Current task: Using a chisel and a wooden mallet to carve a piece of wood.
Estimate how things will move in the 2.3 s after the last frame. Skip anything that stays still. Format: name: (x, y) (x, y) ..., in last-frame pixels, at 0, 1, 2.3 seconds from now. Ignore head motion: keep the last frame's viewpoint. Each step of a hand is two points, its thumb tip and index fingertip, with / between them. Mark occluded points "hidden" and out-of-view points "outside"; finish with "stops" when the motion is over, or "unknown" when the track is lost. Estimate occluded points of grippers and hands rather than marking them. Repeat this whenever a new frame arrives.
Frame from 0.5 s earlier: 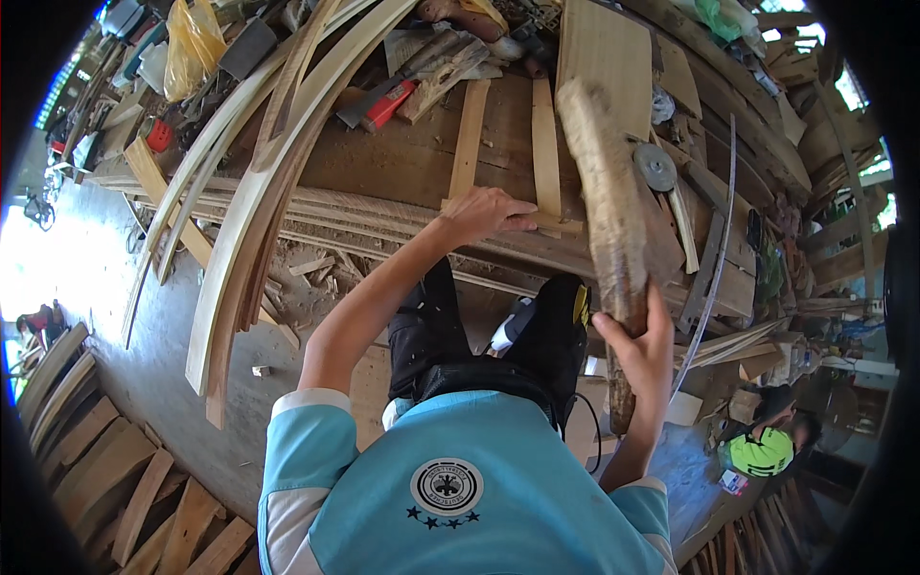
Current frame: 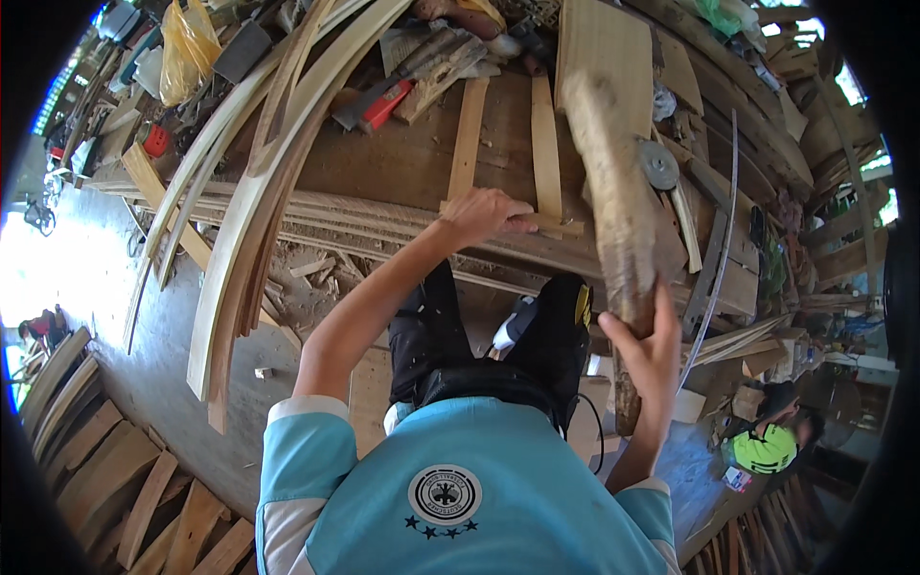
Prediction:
wooden club mallet: (625, 234) (627, 250) (603, 272)
right hand: (608, 309)/(642, 261) (611, 332)/(649, 280) (594, 338)/(631, 286)

